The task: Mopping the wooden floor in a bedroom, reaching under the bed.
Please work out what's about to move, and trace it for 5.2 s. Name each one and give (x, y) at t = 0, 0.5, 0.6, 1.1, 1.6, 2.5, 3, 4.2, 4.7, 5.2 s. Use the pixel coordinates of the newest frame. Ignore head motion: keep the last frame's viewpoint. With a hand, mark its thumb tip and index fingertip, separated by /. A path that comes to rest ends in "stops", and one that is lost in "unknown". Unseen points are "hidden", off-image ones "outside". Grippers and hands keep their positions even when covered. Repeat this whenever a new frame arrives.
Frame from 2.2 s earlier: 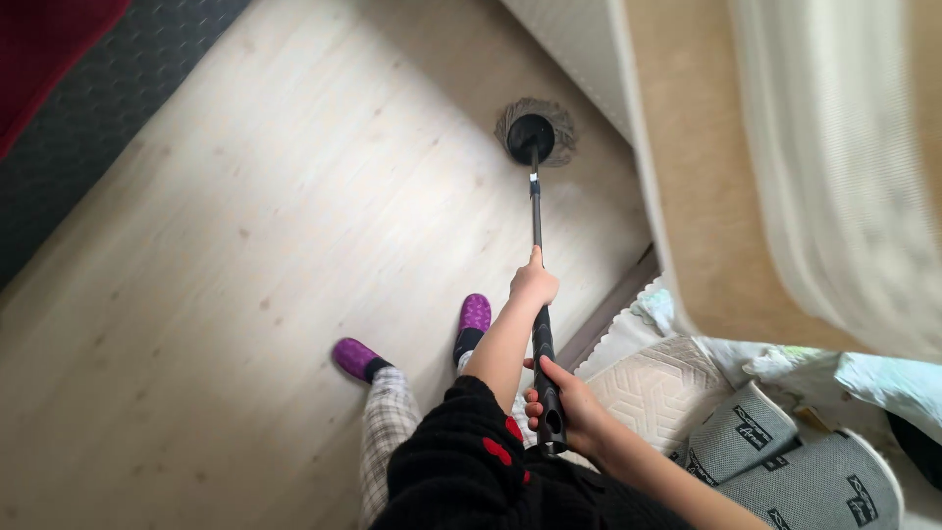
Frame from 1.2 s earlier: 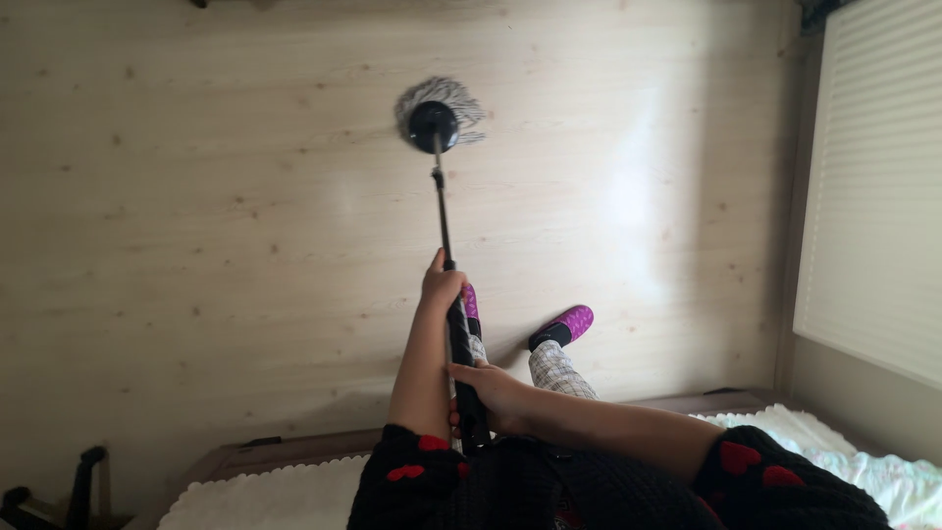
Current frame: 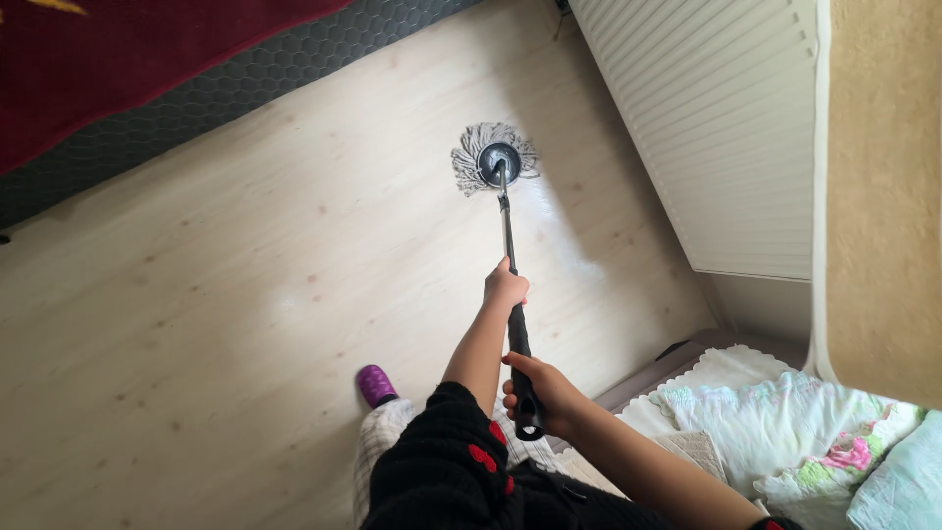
string mop with black and silver handle: (509, 247) (372, 259) (319, 271) (128, 401) (115, 433) (233, 339) (423, 247) (180, 361) (188, 356) (396, 265)
left hand: (518, 282)/(508, 256) (403, 290)/(387, 267) (357, 307)/(338, 285) (203, 404)/(177, 396) (192, 416)/(184, 425) (309, 353)/(295, 361) (450, 294)/(427, 280) (247, 375)/(222, 371) (258, 374)/(223, 364) (418, 304)/(405, 278)
right hand: (514, 352)/(505, 359) (390, 375)/(397, 379) (344, 395)/(359, 399) (196, 493)/(222, 483) (275, 455)/(280, 426) (358, 455)/(351, 396) (442, 391)/(460, 323) (213, 468)/(217, 403) (249, 463)/(250, 399) (394, 365)/(417, 328)

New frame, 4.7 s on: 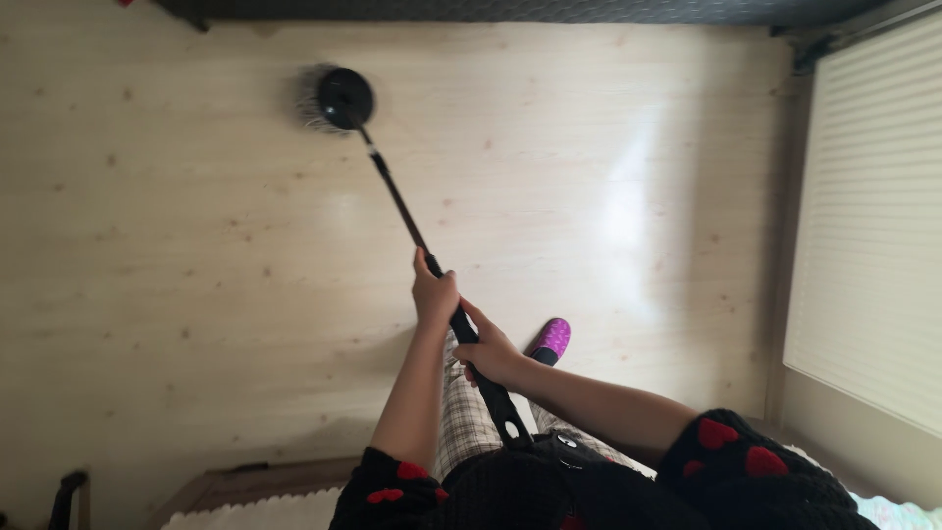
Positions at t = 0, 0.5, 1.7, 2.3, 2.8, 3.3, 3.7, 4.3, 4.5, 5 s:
string mop with black and silver handle: (414, 230) (613, 239) (267, 276) (561, 221) (741, 313) (686, 266) (560, 224) (317, 320) (320, 332) (519, 300)
left hand: (449, 274)/(415, 249) (609, 282)/(599, 252) (320, 293)/(289, 292) (570, 284)/(542, 244) (703, 350)/(706, 319) (668, 306)/(657, 279) (562, 270)/(545, 245) (371, 345)/(337, 336) (375, 343)/(353, 335) (547, 340)/(522, 318)
right hand: (457, 353)/(460, 296) (590, 328)/(605, 304) (371, 353)/(346, 306) (566, 341)/(577, 298) (681, 365)/(696, 346) (630, 332)/(655, 305) (538, 328)/(563, 279) (396, 418)/(376, 361) (423, 432)/(397, 370) (585, 449)/(575, 381)

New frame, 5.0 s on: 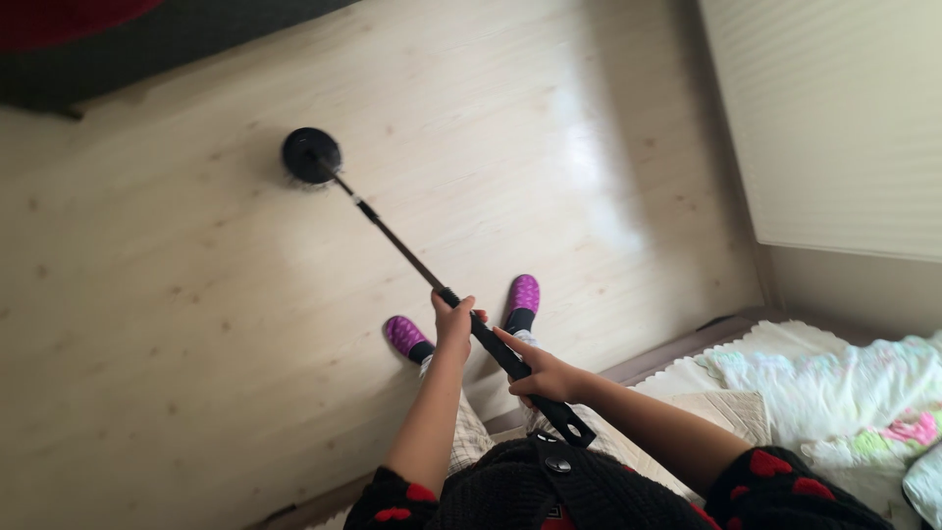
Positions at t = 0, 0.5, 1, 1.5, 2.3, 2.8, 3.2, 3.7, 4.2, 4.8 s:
string mop with black and silver handle: (421, 268) (640, 233) (608, 266) (421, 298) (530, 286) (417, 329) (359, 310) (546, 295) (402, 236) (222, 249)
left hand: (470, 298)/(444, 286) (639, 275)/(620, 258) (623, 310)/(600, 296) (458, 324)/(439, 318) (587, 318)/(554, 319) (464, 329)/(458, 336) (419, 309)/(401, 321) (604, 318)/(596, 325) (460, 241)/(451, 251) (302, 238)/(298, 249)
right hand: (516, 391)/(496, 327) (637, 342)/(652, 304) (646, 397)/(642, 338) (494, 416)/(481, 347) (623, 420)/(603, 346) (519, 402)/(478, 345) (481, 365)/(428, 319) (642, 405)/(619, 338) (521, 279)/(466, 242) (314, 268)/(266, 220)

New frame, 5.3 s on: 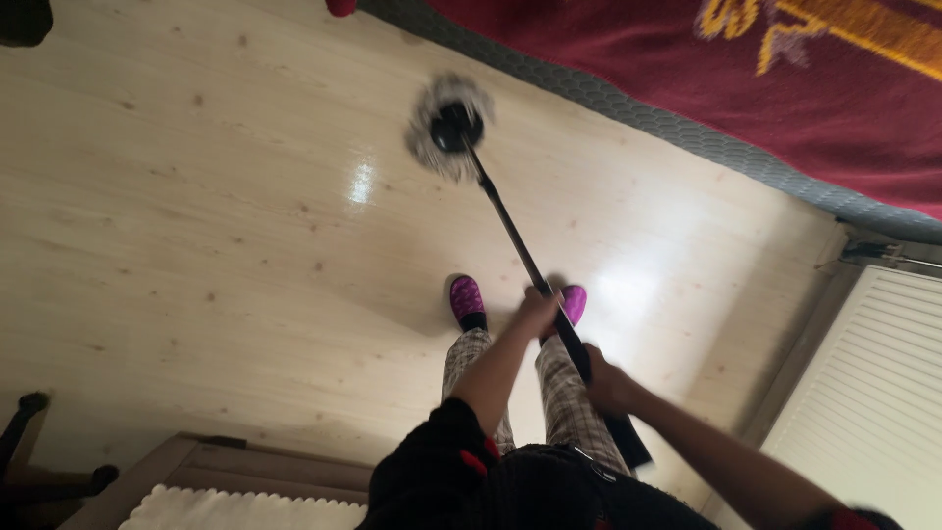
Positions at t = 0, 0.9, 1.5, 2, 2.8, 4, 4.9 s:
string mop with black and silver handle: (523, 250) (603, 267) (789, 325) (713, 263) (338, 89) outside (165, 392)
left hand: (561, 292)/(540, 293) (633, 319)/(617, 329) (768, 368)/(750, 339) (724, 313)/(685, 292) (400, 130)/(373, 140) (135, 187)/(67, 153) (230, 279)/(236, 259)
right hand: (589, 388)/(584, 342) (689, 411)/(678, 345) (777, 413)/(788, 389) (770, 399)/(765, 337) (427, 191)/(403, 131) outside/(13, 177) outside

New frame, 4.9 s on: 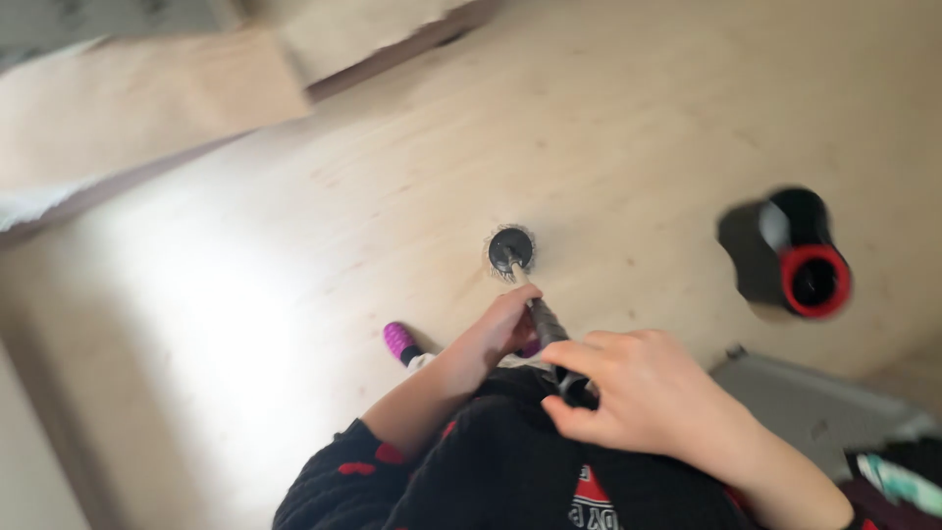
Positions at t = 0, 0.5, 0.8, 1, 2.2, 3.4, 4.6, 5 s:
string mop with black and silver handle: (525, 286) (202, 339) (139, 397) (140, 427) (174, 351) (116, 497) (98, 300) (192, 253)
left hand: (537, 290)/(542, 297) (287, 314)/(301, 314) (229, 348)/(240, 350) (222, 360)/(236, 368) (230, 326)/(232, 347) (166, 466)/(156, 484) (162, 303)/(134, 306) (251, 281)/(222, 268)
right hand: (551, 409)/(547, 358) (240, 463)/(222, 420) (192, 428)/(171, 407) (161, 409)/(171, 393) (229, 324)/(240, 326) (165, 468)/(184, 463) (163, 319)/(172, 333) (234, 319)/(240, 336)

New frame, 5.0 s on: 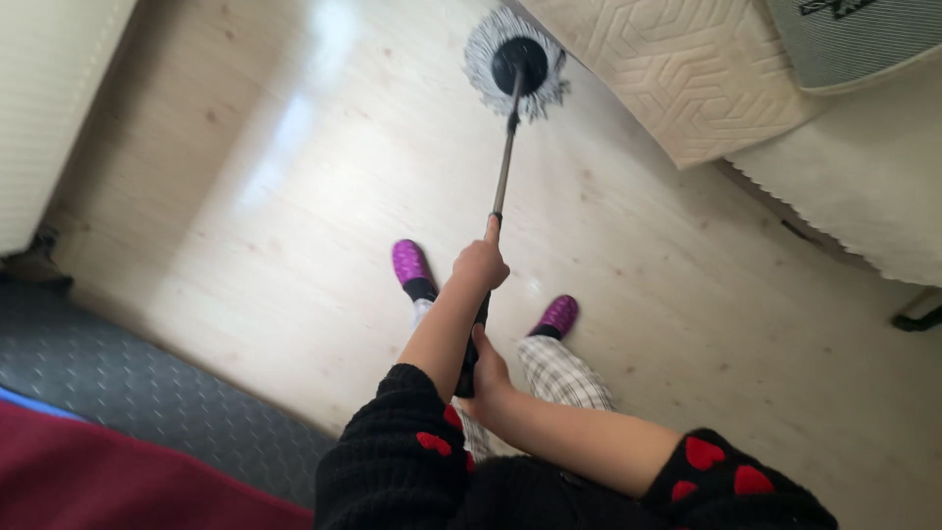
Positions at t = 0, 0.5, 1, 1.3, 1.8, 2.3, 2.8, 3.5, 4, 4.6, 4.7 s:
string mop with black and silver handle: (500, 191) (447, 265) (217, 293) (229, 389) (324, 329) (526, 263) (642, 368) (354, 409) (401, 516) (596, 398) (658, 401)
left hand: (497, 266)/(486, 213) (450, 324)/(447, 280) (266, 336)/(240, 307) (291, 407)/(260, 401) (375, 344)/(338, 338) (537, 314)/(508, 279) (617, 413)/(614, 370) (392, 442)/(363, 415) (453, 521)/(420, 518) (612, 436)/(576, 405) (656, 438)/(631, 402)
right hand: (478, 329)/(452, 331) (423, 392)/(400, 407) (274, 402)/(277, 416) (324, 473)/(336, 493) (411, 393)/(423, 405) (559, 384)/(547, 402) (603, 473)/(578, 474) (413, 507)/(402, 528) outside (647, 500)/(636, 522) (690, 510)/outside

